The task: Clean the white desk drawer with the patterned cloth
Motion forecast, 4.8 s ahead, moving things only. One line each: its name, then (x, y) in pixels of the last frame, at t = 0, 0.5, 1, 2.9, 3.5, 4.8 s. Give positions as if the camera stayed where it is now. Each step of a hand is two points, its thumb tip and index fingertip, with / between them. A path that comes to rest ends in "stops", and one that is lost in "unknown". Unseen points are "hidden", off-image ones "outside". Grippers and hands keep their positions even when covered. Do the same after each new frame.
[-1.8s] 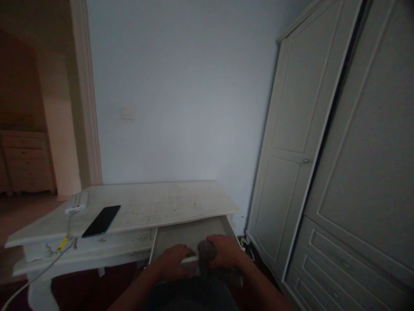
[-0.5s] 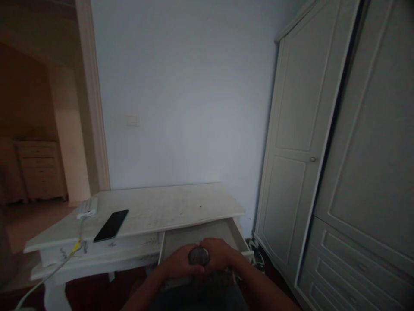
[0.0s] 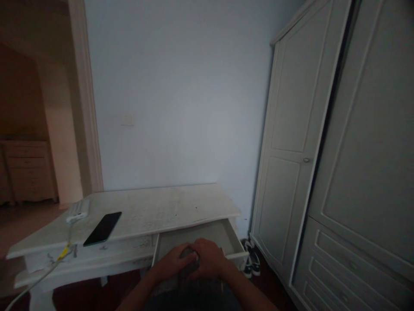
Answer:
gray-brown patterned cloth: (191, 261) (193, 266) (191, 267) (203, 265) (182, 268) (207, 262)
white desk drawer: (197, 244) (197, 244) (197, 244) (197, 244) (197, 244) (195, 257)
left hand: (197, 254)/(198, 252) (196, 252)/(197, 251) (194, 246)/(194, 255) unknown
right hand: (189, 282)/(189, 254) (192, 288)/(193, 254) (187, 286)/(190, 254) (203, 280)/(206, 255) (170, 289)/(174, 249) (198, 261)/(199, 244)

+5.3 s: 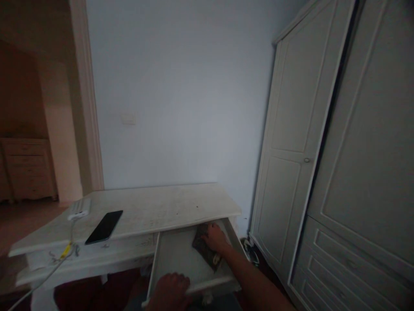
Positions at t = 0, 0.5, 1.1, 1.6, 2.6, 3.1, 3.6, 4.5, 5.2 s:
gray-brown patterned cloth: (207, 249) (183, 257) (184, 254) (186, 254) (172, 260) (214, 245) (167, 265) (163, 274) (168, 274)
right hand: (203, 238)/(207, 229) (175, 267)/(172, 239) (178, 262)/(178, 236) (179, 269)/(182, 236) (173, 268)/(168, 252) (211, 249)/(208, 237) (171, 275)/(165, 258) (173, 278)/(163, 271) (178, 282)/(168, 275)

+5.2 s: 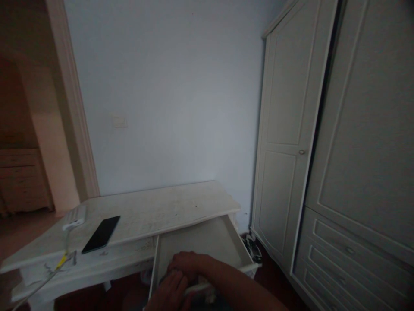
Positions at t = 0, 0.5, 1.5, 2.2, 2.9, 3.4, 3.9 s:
gray-brown patterned cloth: (169, 276) (167, 278) (168, 277) (166, 278) (190, 273) (193, 248) (191, 246)
left hand: (187, 290)/(188, 282) (186, 289)/(188, 285) (186, 288)/(189, 282) (187, 288)/(190, 281) (180, 288)/(190, 257) (186, 254)/(191, 233) (182, 250)/(189, 233)
right hand: (180, 283)/(170, 278) (178, 283)/(171, 279) (177, 287)/(170, 278) (173, 284)/(169, 277) (204, 279)/(195, 265) (210, 274)/(211, 269) (212, 270)/(213, 271)

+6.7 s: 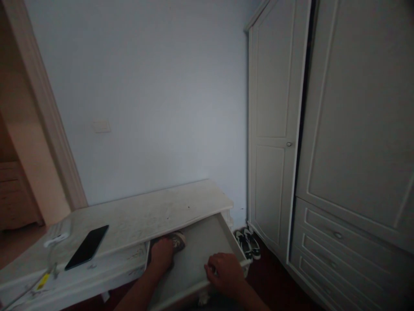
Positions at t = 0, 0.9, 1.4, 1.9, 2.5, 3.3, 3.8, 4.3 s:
gray-brown patterned cloth: hidden (201, 254) (195, 258) (197, 261) (193, 244) (236, 230) (245, 241) (250, 242)
right hand: (207, 267)/(211, 271) (207, 269)/(207, 258) (200, 270)/(200, 243) unknown

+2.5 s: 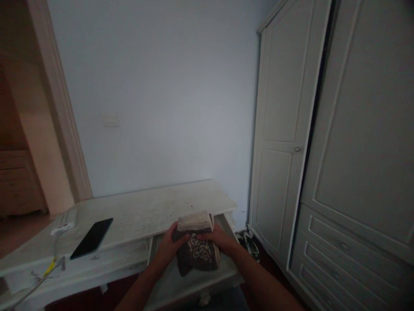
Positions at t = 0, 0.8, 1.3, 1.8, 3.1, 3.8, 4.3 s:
gray-brown patterned cloth: (196, 244) (239, 234) (248, 245) (252, 246) (178, 300) (203, 287) (159, 307)
left hand: (188, 234)/(185, 224) (189, 293)/(185, 290) (183, 310)/(179, 298) (187, 306)/(179, 299) (170, 302)/(172, 291) outside/(167, 272) (149, 305)/(140, 271)
right hand: (200, 238)/(196, 223) (232, 231)/(228, 225) (242, 248)/(238, 237) (245, 252)/(242, 241) outside/(166, 308) outside/(205, 299) outside/(163, 307)

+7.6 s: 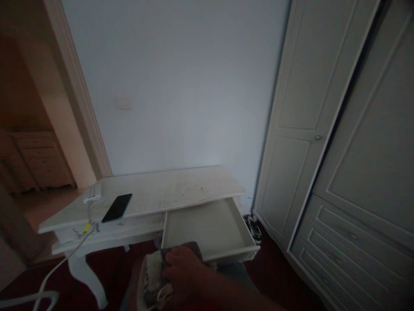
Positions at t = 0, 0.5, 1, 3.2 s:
gray-brown patterned cloth: (165, 275) (227, 251) (197, 261) hidden
right hand: (163, 305)/(168, 278) (228, 277)/(230, 258) (202, 288)/(204, 267) unknown

